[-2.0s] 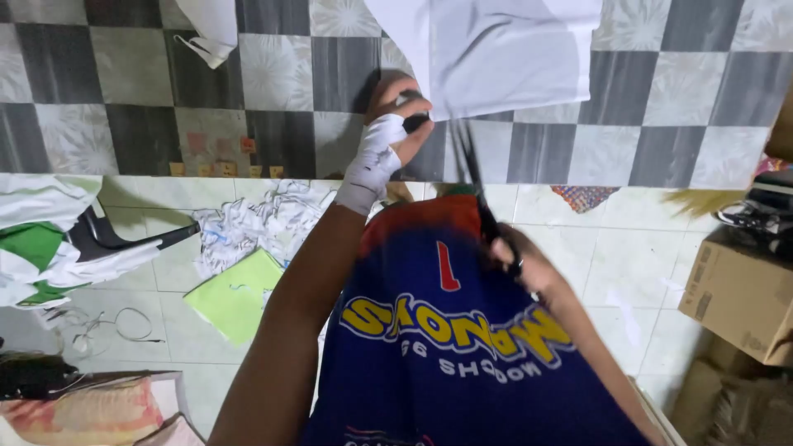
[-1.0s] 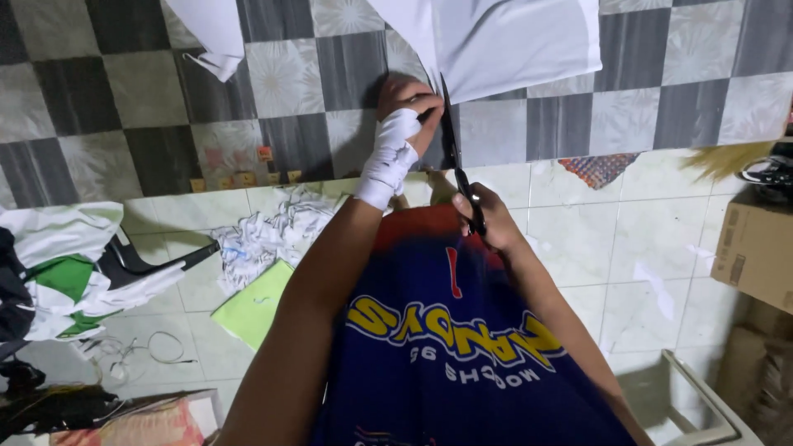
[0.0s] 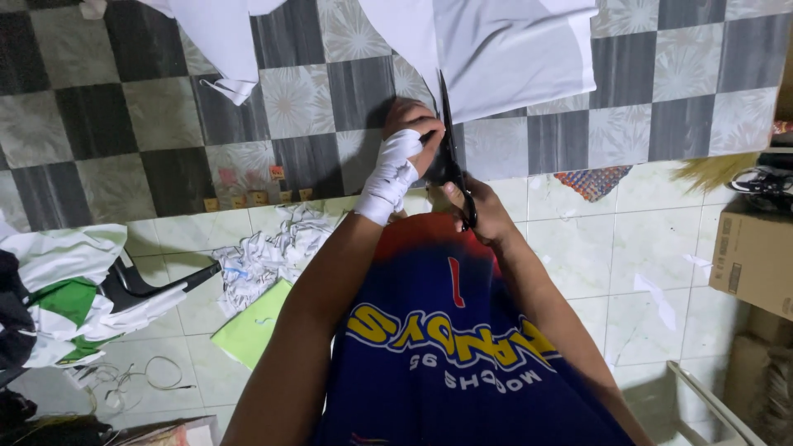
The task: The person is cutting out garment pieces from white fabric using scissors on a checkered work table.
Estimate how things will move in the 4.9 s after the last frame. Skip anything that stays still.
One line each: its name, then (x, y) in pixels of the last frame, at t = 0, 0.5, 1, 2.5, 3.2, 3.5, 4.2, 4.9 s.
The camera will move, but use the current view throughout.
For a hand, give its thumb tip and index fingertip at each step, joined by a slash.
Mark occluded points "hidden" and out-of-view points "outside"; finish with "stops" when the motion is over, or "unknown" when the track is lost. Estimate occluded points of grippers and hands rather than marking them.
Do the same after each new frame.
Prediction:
black tailor scissors: (454, 161) (451, 152) (448, 133) (442, 59) (603, 184) (605, 208) (568, 176) (561, 170)
left hand: (444, 126)/(441, 132) (444, 133)/(441, 135) (440, 137)/(438, 134) (444, 135)/(440, 137) (462, 126)/(456, 122) stops
right hand: (442, 178)/(444, 193) (438, 168)/(443, 186) (436, 146)/(442, 170) (421, 69)/(436, 102) (590, 200)/(601, 223) (603, 227)/(597, 252) (560, 190)/(543, 212) (542, 182)/(533, 204)

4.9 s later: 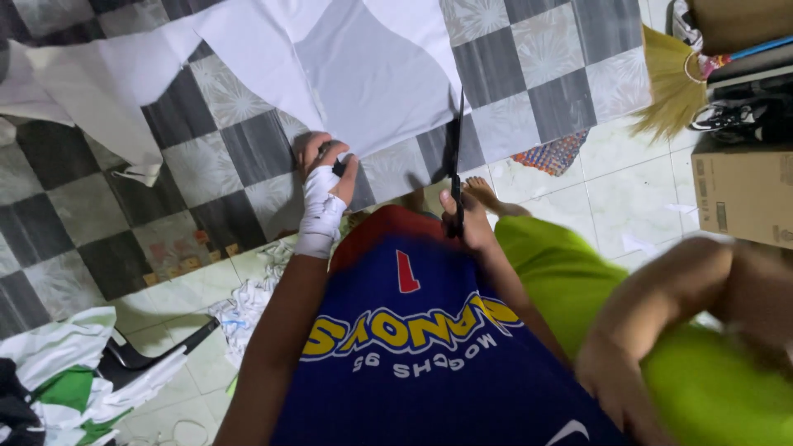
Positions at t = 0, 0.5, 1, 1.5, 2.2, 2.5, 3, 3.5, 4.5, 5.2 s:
black tailor scissors: (455, 173) (460, 174) (454, 171) (455, 172) (454, 174) (455, 174) (455, 174) (456, 173) (469, 166) (473, 163)
right hand: (437, 189)/(443, 209) (449, 186)/(456, 197) (440, 189)/(448, 206) (440, 190)/(445, 205) (435, 189)/(444, 207) (437, 191)/(447, 208) (439, 191)/(445, 208) (444, 190)/(454, 216) (462, 186)/(467, 205) (463, 184)/(472, 201)

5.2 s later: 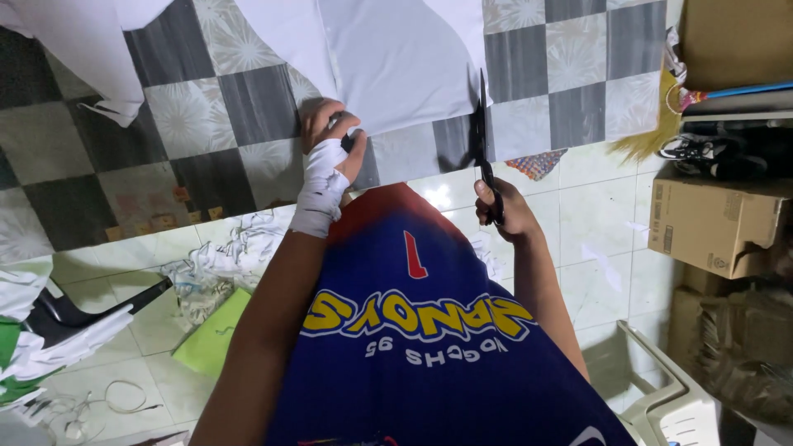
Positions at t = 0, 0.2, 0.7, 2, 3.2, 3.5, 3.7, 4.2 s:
black tailor scissors: (484, 159) (486, 164) (487, 157) (502, 135) (514, 100) (507, 81) (506, 79) (494, 62)
right hand: (472, 179)/(475, 197) (473, 185)/(476, 204) (475, 176)/(479, 197) (495, 156)/(504, 174) (513, 126)/(526, 133) (507, 106)/(537, 121) (511, 105)/(541, 117) (499, 84)/(523, 101)

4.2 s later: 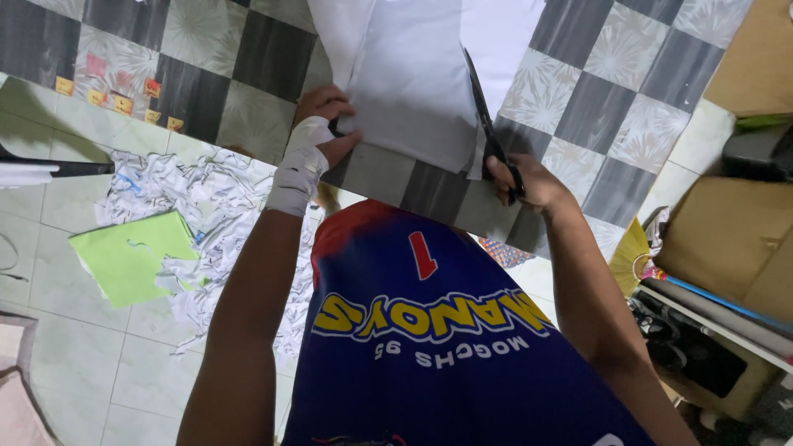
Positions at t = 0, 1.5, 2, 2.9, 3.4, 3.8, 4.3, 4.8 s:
black tailor scissors: (491, 136) (456, 96) (452, 79) outside outside outside stops
left hand: (359, 130)/(353, 114) (365, 140)/(358, 122) (364, 139)/(356, 127) (392, 137)/(372, 108) (408, 140)/(379, 105) stops
right hand: (485, 156)/(499, 184) (442, 102)/(446, 138) (434, 82)/(446, 113) (572, 14)/(598, 2) outside outside stops

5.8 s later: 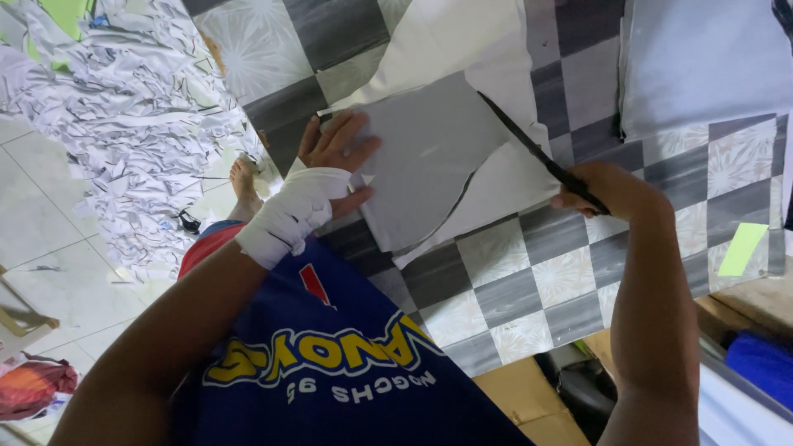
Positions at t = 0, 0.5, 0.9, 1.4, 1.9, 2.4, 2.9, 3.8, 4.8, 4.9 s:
black tailor scissors: (550, 164) (543, 155) (539, 152) (506, 159) (491, 154) (485, 153) (486, 151) (542, 239) (549, 228) (549, 228)
light gray fabric pattern piece: (421, 156) (421, 156) (421, 156) (421, 156) (421, 156) (421, 156) (421, 156) (404, 176) (405, 202) (458, 151)
left hand: (367, 194)/(377, 141) (367, 195)/(378, 142) (367, 194)/(377, 142) (367, 194)/(378, 144) (367, 193)/(377, 144) (366, 192)/(377, 144) (366, 194)/(377, 144) (325, 172)/(324, 161) (404, 108)/(405, 99) (499, 65)/(510, 50)
right hand: (554, 203)/(566, 209) (547, 193)/(566, 199) (544, 191)/(564, 199) (499, 195)/(517, 207) (480, 183)/(499, 199) (473, 184)/(496, 202) (468, 179)/(491, 195) (496, 269)/(533, 267) (457, 268)/(455, 267) (547, 239)/(539, 245)

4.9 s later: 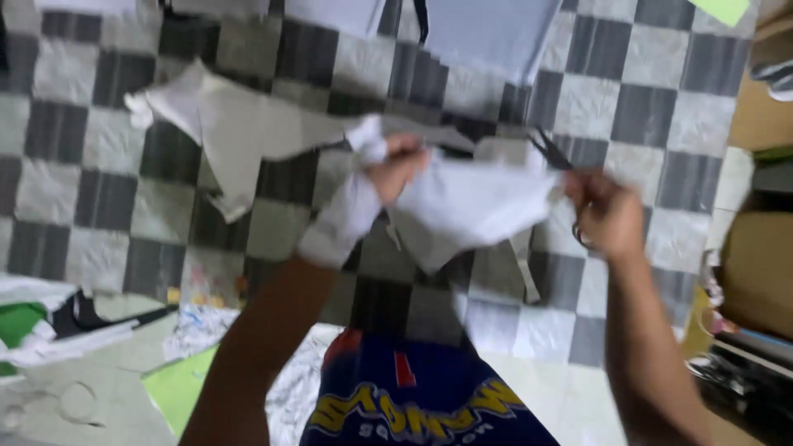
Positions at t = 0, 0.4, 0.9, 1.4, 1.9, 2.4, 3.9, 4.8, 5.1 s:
light gray fabric pattern piece: (465, 208) outside (508, 9) (484, 61) (509, 90) outside outside outside outside
white fabric garment panel: hidden hidden hidden hidden hidden hidden hidden (321, 104) outside
left hand: (425, 158)/(421, 144) outside (442, 28)/(442, 22) (466, 112)/(446, 105) (462, 104)/(473, 129) outside (442, 31)/(438, 34) (263, 51)/(271, 57) outside
right hand: (571, 185)/(573, 193) outside (561, 44)/(561, 36) (488, 102)/(490, 113) (530, 90)/(529, 75) outside (540, 45)/(540, 45) (407, 70)/(404, 65) outside

